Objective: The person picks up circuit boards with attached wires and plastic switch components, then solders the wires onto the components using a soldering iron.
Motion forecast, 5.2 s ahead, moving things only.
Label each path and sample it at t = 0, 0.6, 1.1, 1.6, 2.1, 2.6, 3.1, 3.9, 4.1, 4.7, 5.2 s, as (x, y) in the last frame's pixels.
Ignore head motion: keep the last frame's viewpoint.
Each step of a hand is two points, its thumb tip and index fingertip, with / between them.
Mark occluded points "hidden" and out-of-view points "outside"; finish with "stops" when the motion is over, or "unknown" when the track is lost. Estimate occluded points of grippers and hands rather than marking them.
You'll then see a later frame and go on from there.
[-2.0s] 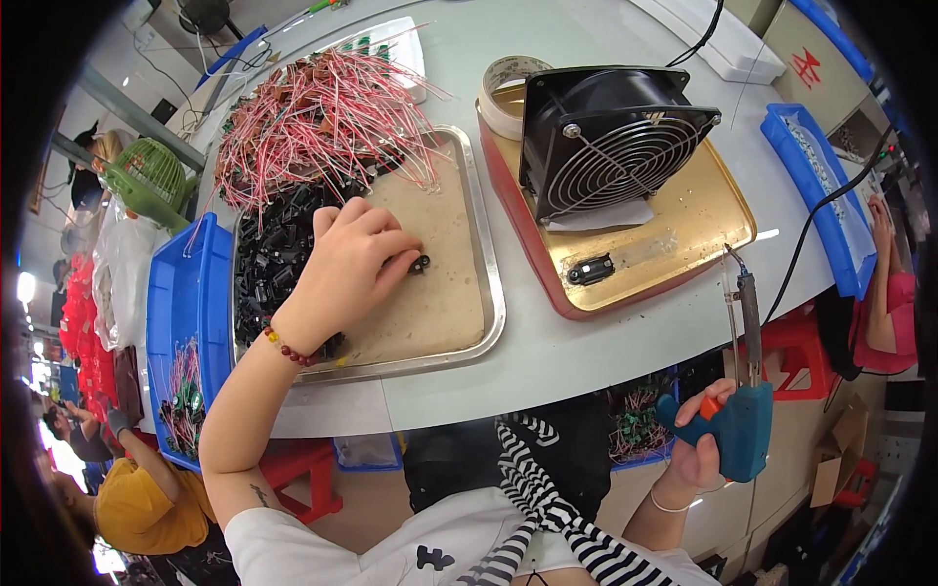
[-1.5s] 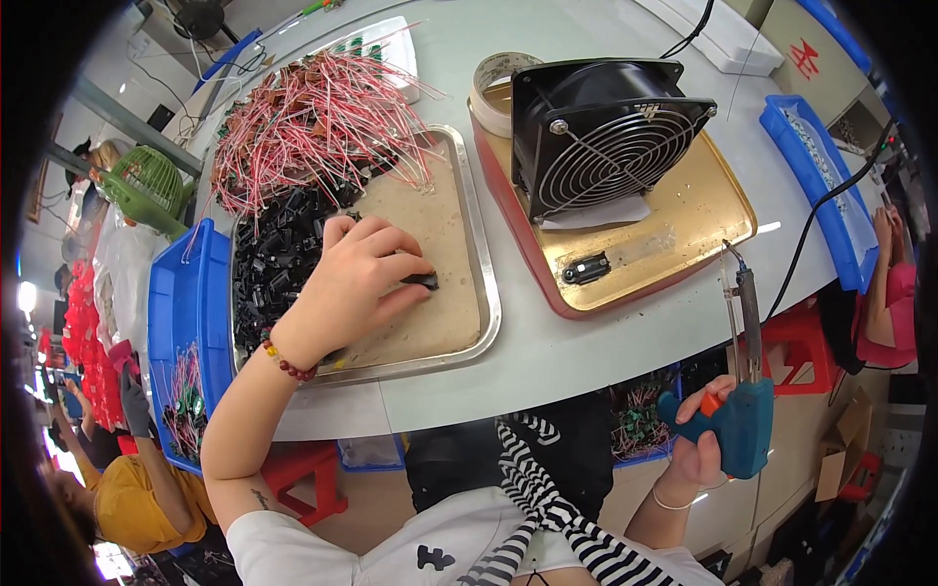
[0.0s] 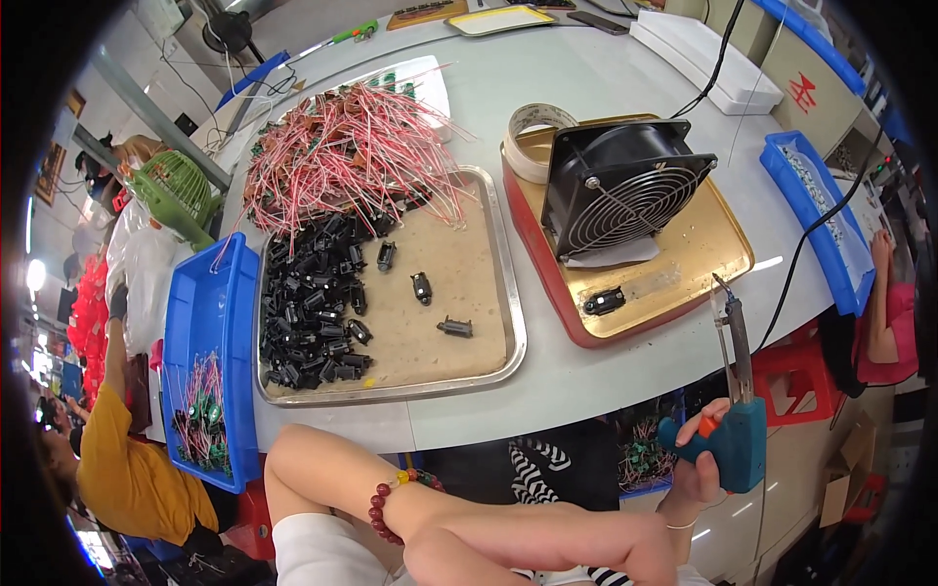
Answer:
black plastic switch: (456, 327) (460, 331) (471, 334) (473, 353) (582, 308) (649, 282) (659, 280) (649, 285) stops
left hand: outside (441, 341)/(439, 329) (448, 345)/(448, 326) (452, 366)/(457, 344) (556, 334)/(562, 307) (623, 295)/(634, 280) (611, 315)/(632, 297) (404, 83)/(393, 85) (398, 90)/(389, 86) (388, 83)/(381, 83) (394, 76)/(387, 77)

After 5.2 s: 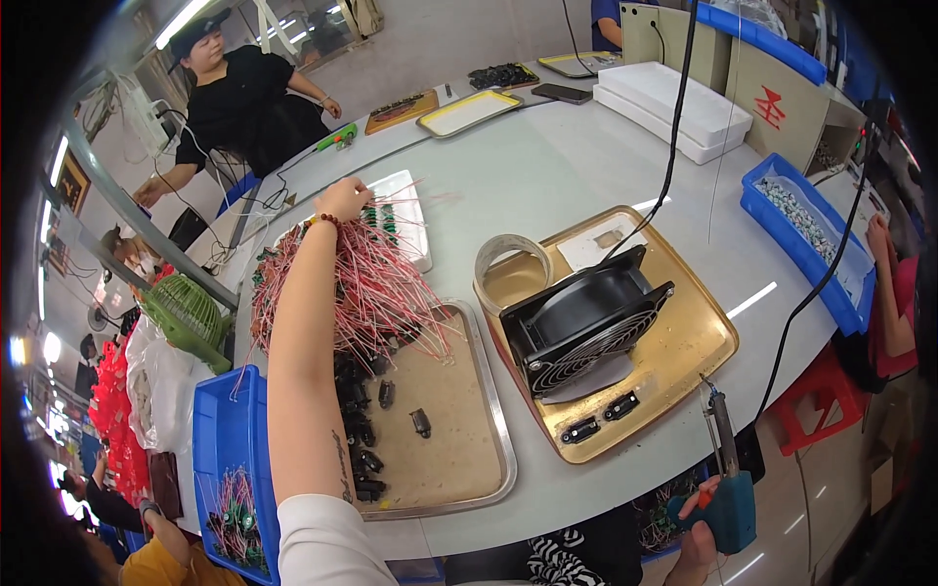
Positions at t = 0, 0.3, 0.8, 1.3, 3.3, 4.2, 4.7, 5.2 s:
teal soldering gun: (730, 492) (730, 492) (731, 494) hidden (720, 538) (720, 526) stops
green circuit board with red and white wires: hidden hidden hidden (365, 192) (524, 469) (494, 431) (477, 408) (489, 429)
left hand: (371, 196)/(365, 197) (369, 218)/(368, 211) (368, 221)/(366, 220) (369, 187)/(364, 187) (519, 484)/(521, 462) (523, 482)/(520, 473) (489, 425)/(482, 420) (497, 435)/(513, 427)

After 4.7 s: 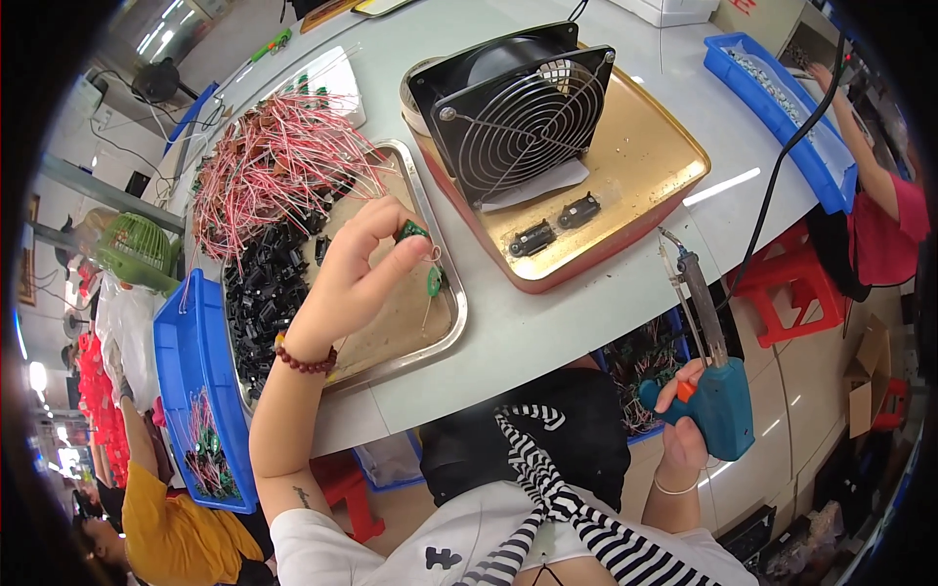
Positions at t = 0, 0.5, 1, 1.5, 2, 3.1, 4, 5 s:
teal soldering gun: (720, 385) (714, 383) (702, 372) (688, 356) (677, 371) (679, 365) (688, 370) (698, 367)
green circuit board with red and white wires: (413, 234) (427, 251) (472, 259) (470, 253) (474, 249) (475, 250) (478, 250) hidden
left hand: (429, 252)/(422, 250) (436, 257)/(456, 249) (501, 262)/(496, 263) (502, 236)/(488, 239) (507, 227)/(495, 227) (506, 230)/(495, 230) (505, 232)/(493, 232) (502, 265)/(500, 250)
right hand: (684, 423)/(693, 367) (678, 423)/(686, 365) (662, 418)/(678, 353) (647, 404)/(662, 341) (641, 409)/(652, 361) (646, 411)/(652, 367) (649, 419)/(666, 351) (663, 416)/(669, 353)

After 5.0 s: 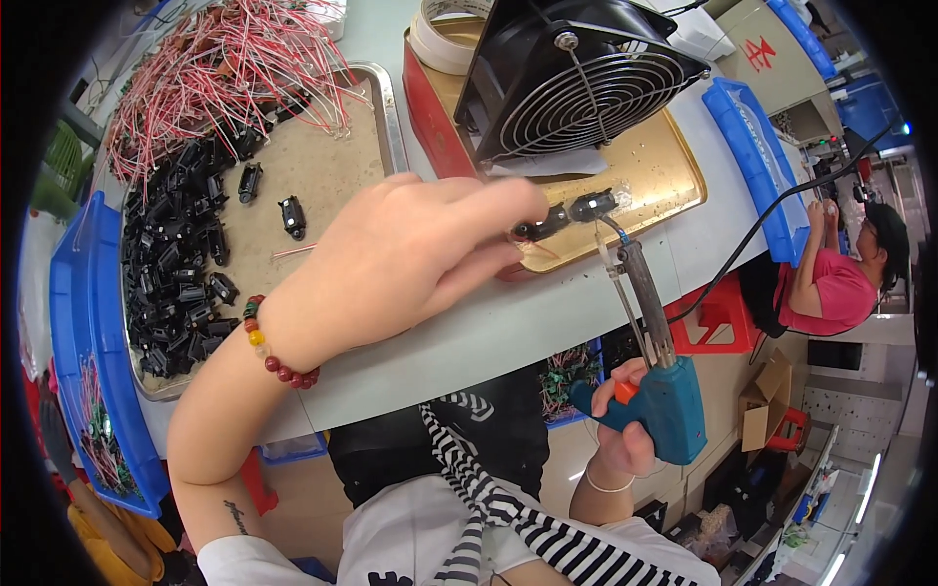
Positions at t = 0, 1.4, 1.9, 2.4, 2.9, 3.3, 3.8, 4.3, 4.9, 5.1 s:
teal soldering gun: (667, 384) hidden (672, 383) (670, 380) (675, 379) (675, 386) (676, 385) (652, 387) (640, 382) (640, 381)
black plastic switch: (542, 223) (543, 193) (535, 203) (534, 214) stops
green circuit board with red and white wires: hidden (506, 211) (507, 226) (494, 222) (503, 228) (493, 213) (479, 192) (464, 170) stops
left hand: (496, 243)/(501, 225) (518, 211)/(502, 202) (518, 225)/(499, 220) (521, 229)/(517, 198) (529, 234)/(527, 189) (508, 238)/(527, 204) (493, 245)/(502, 239) (492, 232)/(493, 219) (493, 232)/(488, 219) (493, 232)/(485, 221)

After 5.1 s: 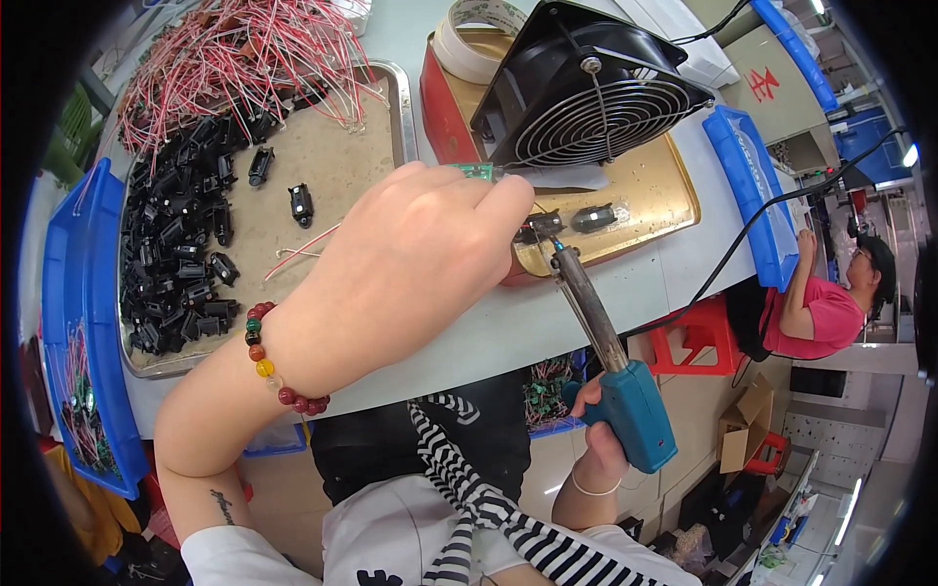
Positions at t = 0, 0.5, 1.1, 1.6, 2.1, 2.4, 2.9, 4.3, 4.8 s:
teal soldering gun: (626, 388) (631, 385) (646, 390) (661, 384) (663, 384) (659, 383) (677, 376) (668, 387) (670, 375)
green circuit board with red and white wires: (475, 173) (472, 172) (470, 173) (469, 172) (470, 192) (470, 205) hidden hidden hidden
left hand: (498, 234)/(492, 223) (496, 232)/(490, 220) (495, 233)/(486, 224) (495, 234)/(486, 225) (503, 228)/(488, 200) (499, 228)/(475, 190) unknown
right hand: (598, 423)/(593, 392) (603, 423)/(597, 383) (612, 433)/(609, 376) (628, 434)/(633, 365) (627, 427)/(636, 364) (625, 426)/(636, 364) (652, 410)/(658, 353) (630, 418)/(645, 365) (643, 406)/(650, 363)

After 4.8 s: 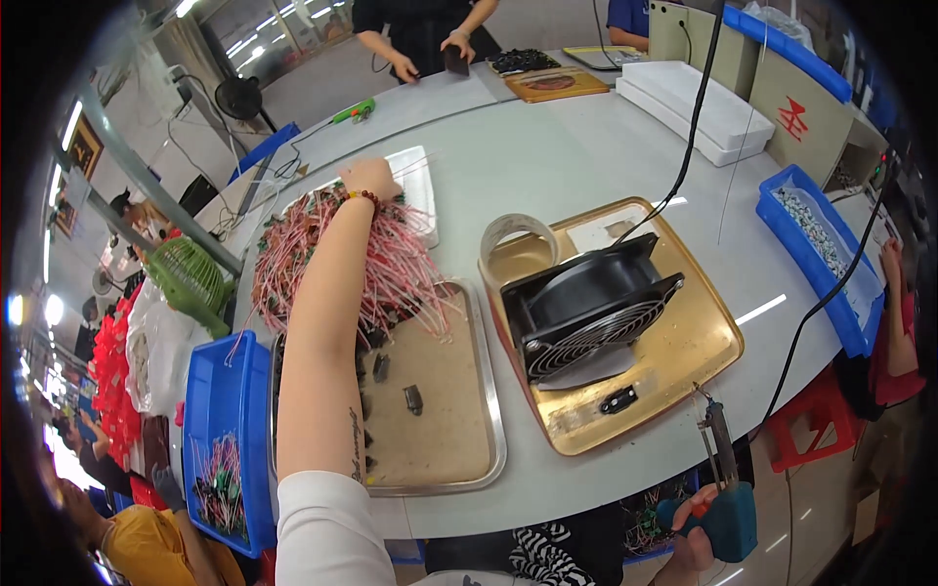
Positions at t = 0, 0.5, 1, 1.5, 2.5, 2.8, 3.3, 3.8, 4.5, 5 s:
teal soldering gun: (728, 498) (726, 493) (724, 494) (720, 514) (712, 528) stops
green circuit board with red and white wires: hidden hidden (347, 133) (315, 180) (466, 423) (474, 439) (473, 455) (491, 486) (487, 479) (496, 470)
left hand: (388, 186)/(384, 176) (378, 169)/(378, 168) (322, 88)/(336, 89) (265, 127)/(287, 124) (448, 397)/(466, 381) (467, 432)/(482, 408) (465, 472)/(484, 442) (490, 498)/(490, 457) (469, 492)/(481, 486) (478, 487)/(499, 478)
right hand: (696, 531)/(714, 488) (696, 523)/(711, 478) (690, 527)/(706, 485) (685, 547)/(702, 505) (674, 557)/(693, 516) stops

